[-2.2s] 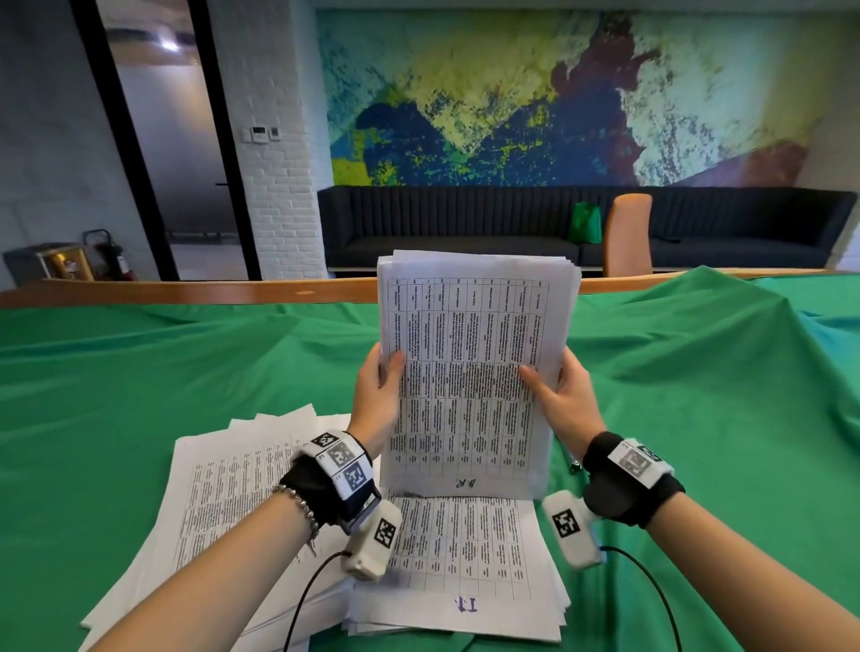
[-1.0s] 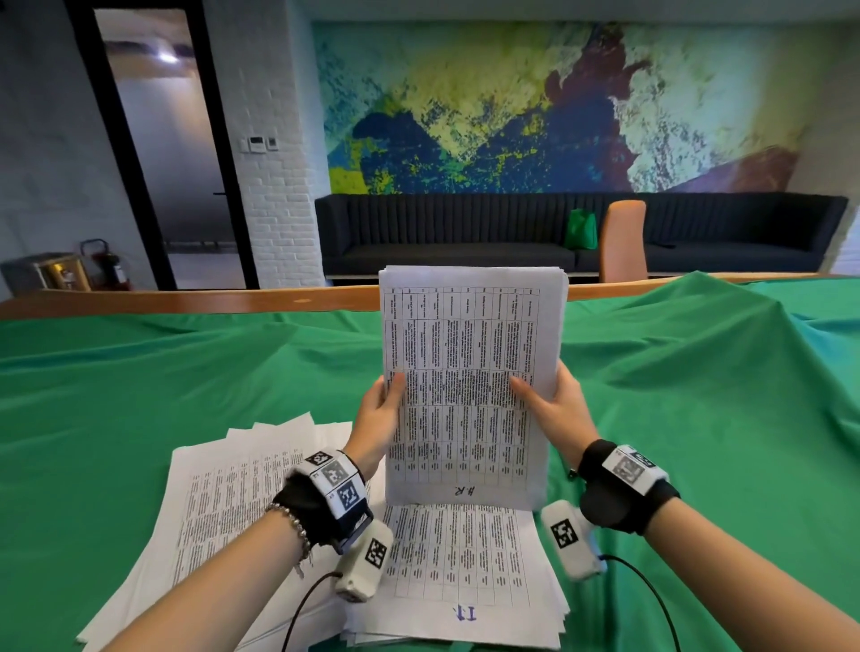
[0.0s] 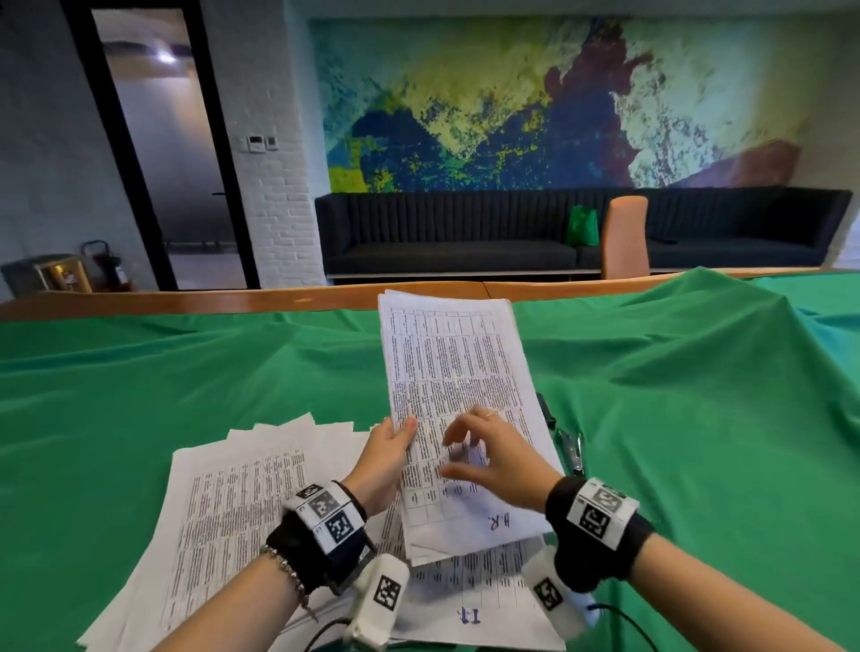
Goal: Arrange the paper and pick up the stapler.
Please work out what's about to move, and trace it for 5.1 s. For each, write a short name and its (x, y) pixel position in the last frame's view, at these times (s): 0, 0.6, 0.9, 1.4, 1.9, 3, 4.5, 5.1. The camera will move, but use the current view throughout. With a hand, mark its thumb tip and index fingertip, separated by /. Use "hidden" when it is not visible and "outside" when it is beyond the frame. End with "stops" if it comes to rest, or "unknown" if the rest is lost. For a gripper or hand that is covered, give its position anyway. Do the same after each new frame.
paper stack marked HR: (460, 410) (459, 418) (461, 426) (458, 423) (461, 415) (468, 393) stops
left hand: (414, 417)/(427, 417) (413, 423)/(425, 419) (420, 428)/(423, 426) (415, 423)/(416, 419) (409, 408)/(398, 403) (405, 365)/(397, 359) (395, 292)/(397, 265) (398, 341)/(403, 319)
right hand: (437, 472)/(445, 448) (431, 474)/(436, 470) (433, 479)/(440, 476) (436, 480)/(442, 481) (599, 462)/(594, 466) (521, 369)/(523, 352) (531, 306)/(540, 270) (522, 383)/(524, 357)

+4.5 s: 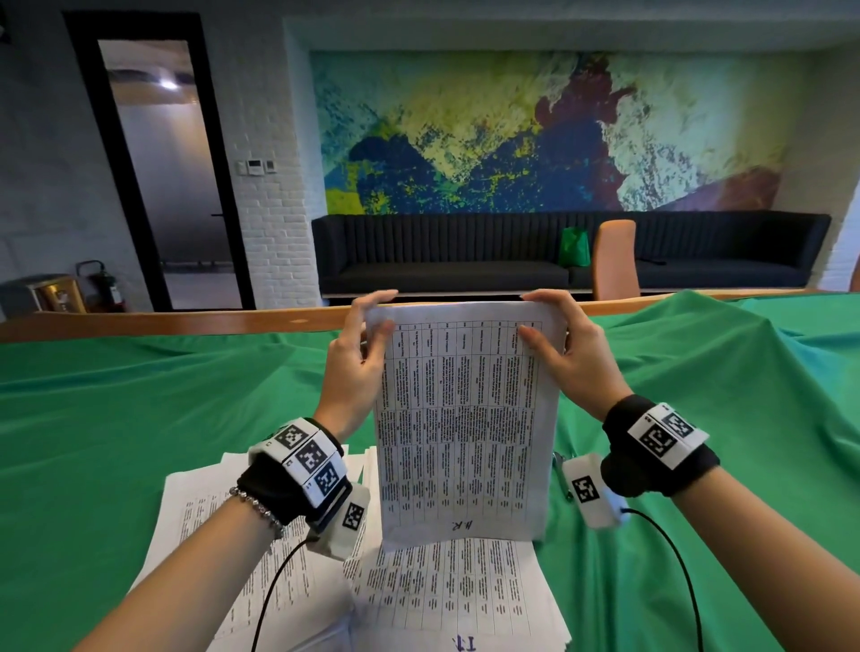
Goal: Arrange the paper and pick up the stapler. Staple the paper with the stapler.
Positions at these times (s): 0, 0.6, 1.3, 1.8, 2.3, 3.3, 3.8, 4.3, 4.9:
paper stack marked HR: (465, 422) (464, 421) (440, 527) (438, 535) (439, 536) (443, 531) (443, 484) (464, 478) (477, 485)
small teal and metal stapler: (564, 475) (564, 475) (565, 475) (558, 462) (556, 461) (498, 413) (524, 421) (483, 358) (493, 363)
left hand: (391, 319)/(392, 292) (393, 365)/(398, 344) (374, 469)/(381, 462) (369, 483)/(367, 475) (368, 484)/(360, 478) (373, 484)/(380, 477) (396, 413)/(407, 395) (419, 405)/(421, 385) (449, 408)/(462, 400)
right hand: (521, 331)/(530, 297) (514, 407)/(516, 380) (554, 457)/(568, 459) (542, 472)/(576, 475) (536, 467)/(577, 466) (496, 400)/(491, 400) (460, 381)/(472, 391) (464, 389)/(466, 345) (481, 402)/(477, 365)

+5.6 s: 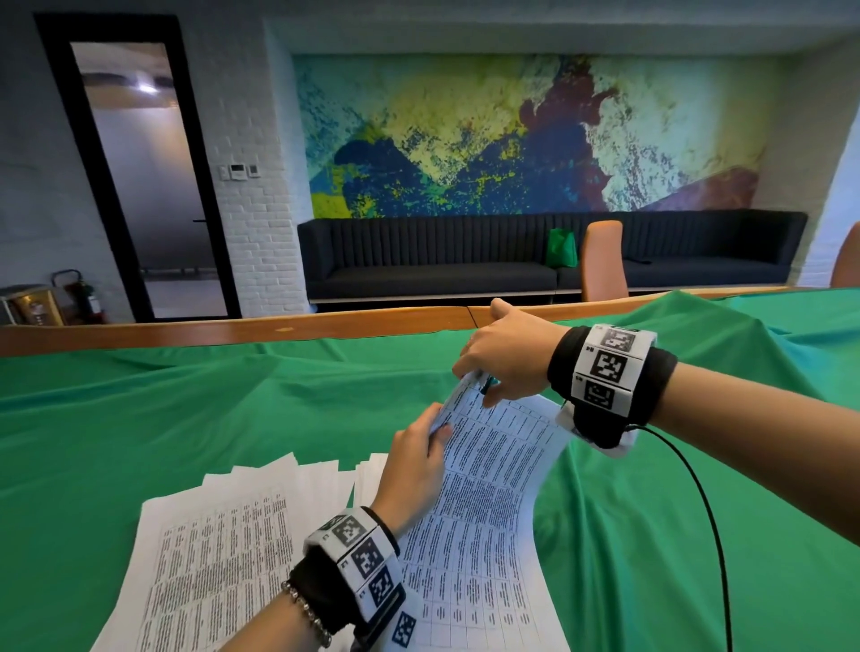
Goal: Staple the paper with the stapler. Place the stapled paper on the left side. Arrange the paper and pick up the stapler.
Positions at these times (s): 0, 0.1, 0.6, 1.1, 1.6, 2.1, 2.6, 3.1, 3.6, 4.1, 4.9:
paper stack marked HR: (478, 507) (478, 507) (476, 506) (456, 513) (309, 526) (270, 564) (273, 589) (233, 592) stops
paper stack marked IT in bold blue: (498, 494) (498, 494) (498, 494) (498, 494) (498, 494) (498, 494) (443, 559) (454, 556) (458, 554) (472, 556) (459, 414)
small teal and metal stapler: (486, 383) (486, 384) (481, 386) (496, 369) hidden hidden hidden hidden hidden hidden (559, 527)
left hand: (449, 424)/(453, 406) (452, 424)/(454, 403) (450, 425)/(459, 409) (414, 425)/(426, 415) (224, 467)/(234, 463) (188, 498)/(203, 493) (335, 494)/(335, 479) (403, 518)/(372, 501) (395, 524)/(402, 487) (414, 525)/(425, 502) (382, 359)/(372, 342)
right hand: (482, 407)/(472, 380) (483, 407)/(473, 381) (477, 407)/(474, 384) (486, 400)/(489, 354) (535, 497)/(554, 458) (489, 494)/(518, 498) (479, 533)/(505, 524) (482, 533)/(501, 523) (489, 513)/(512, 513) (519, 515)/(503, 502) (508, 374)/(513, 335)

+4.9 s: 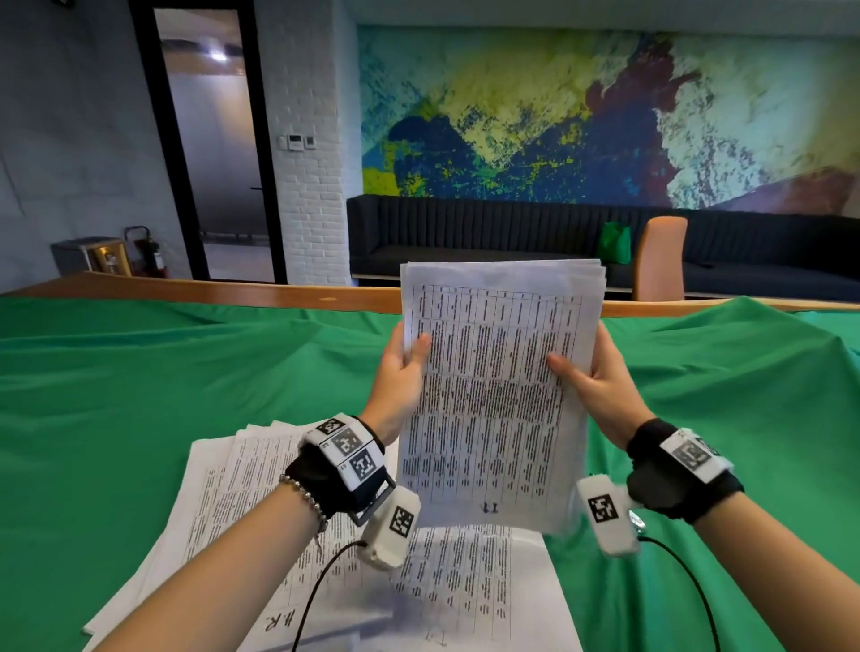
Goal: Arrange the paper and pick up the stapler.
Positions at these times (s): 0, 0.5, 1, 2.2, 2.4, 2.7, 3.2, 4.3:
paper stack marked IT in bold blue: (494, 397) (490, 404) (491, 413) (487, 418) (489, 418) (488, 416) (492, 416) (482, 491)
small teal and metal stapler: (634, 520) (634, 520) (634, 520) (634, 520) (634, 520) (634, 520) (634, 520) (590, 454)
left hand: (425, 332)/(416, 315) (406, 348)/(410, 335) (404, 306)/(423, 318) (407, 315)/(403, 293) (408, 323)/(421, 318) (421, 327)/(423, 318) (426, 339)/(431, 332) (439, 408)/(423, 401)
right hand: (551, 361)/(561, 322) (543, 392)/(555, 361) (552, 351)/(563, 327) (542, 376)/(560, 347) (538, 396)/(554, 364) (535, 423)/(542, 389) (538, 438)/(538, 413) (576, 456)/(593, 454)

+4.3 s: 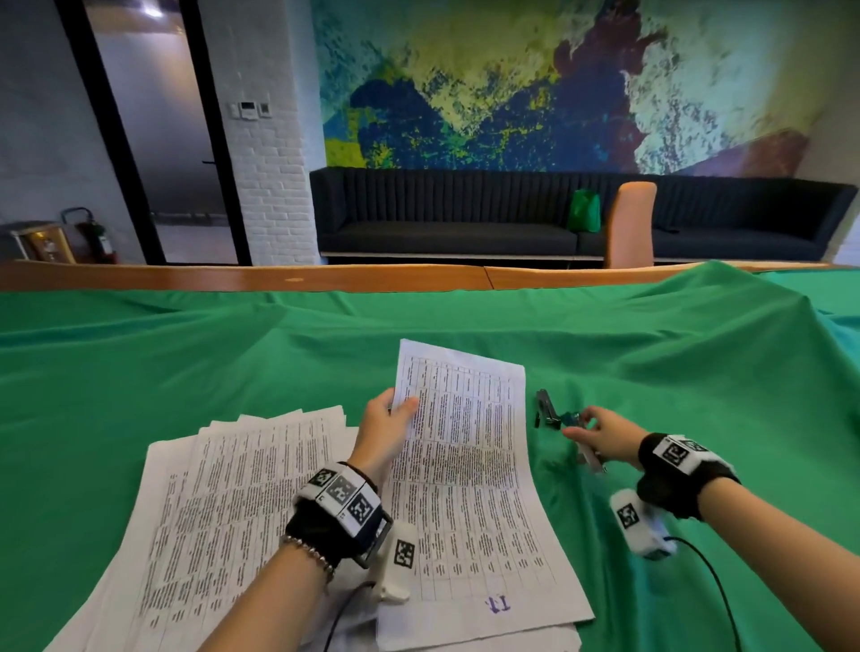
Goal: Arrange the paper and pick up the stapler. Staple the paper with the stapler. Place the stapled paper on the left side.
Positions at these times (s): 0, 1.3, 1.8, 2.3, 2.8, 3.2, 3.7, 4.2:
paper stack marked IT in bold blue: (468, 481) (471, 440) (476, 441) (481, 445) (492, 441) (460, 432) (344, 400) (267, 505)
small teal and metal stapler: (580, 437) (449, 319) (455, 321) (462, 325) (463, 319) (539, 327) (564, 459) (569, 451)
left hand: (417, 393)/(401, 385) (455, 377)/(463, 355) (464, 375)/(470, 352) (471, 378)/(473, 351) (476, 377)/(484, 362) (412, 368)/(413, 357) (263, 396)/(271, 389) (219, 422)/(223, 423)
right hand: (559, 431)/(576, 428) (461, 373)/(471, 343) (473, 368)/(470, 337) (474, 370)/(480, 347) (479, 368)/(492, 339) (526, 339)/(557, 356) (546, 462)/(563, 437) (499, 459)/(522, 459)

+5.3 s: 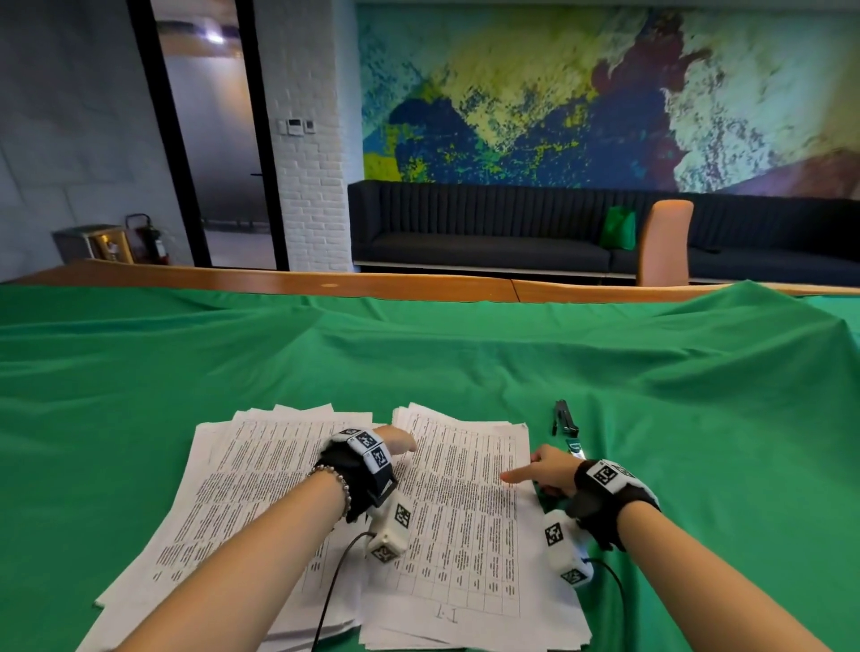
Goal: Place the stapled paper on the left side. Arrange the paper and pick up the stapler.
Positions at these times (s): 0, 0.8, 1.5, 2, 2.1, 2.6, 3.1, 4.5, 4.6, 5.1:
paper stack with faint IT mark: (464, 514) (469, 515) (479, 518) (497, 514) (500, 496) (487, 348) (486, 380) (479, 382) (480, 383) (475, 388)
left hand: (410, 436)/(400, 439) (423, 464)/(400, 442) (438, 465)/(437, 450) (449, 467)/(428, 426) (450, 433)/(400, 405) (430, 315)/(431, 301) (421, 324)/(415, 316) (408, 278)/(423, 281) (410, 281)/(425, 284) (400, 287)/(419, 285)
right hand: (499, 479)/(537, 476) (516, 481)/(521, 464) (517, 483)/(510, 462) (537, 466)/(537, 443) (537, 441)/(540, 416) (541, 330)/(544, 311) (534, 363)/(538, 345) (560, 292)/(543, 295) (563, 281)/(545, 287) (570, 266)/(556, 285)

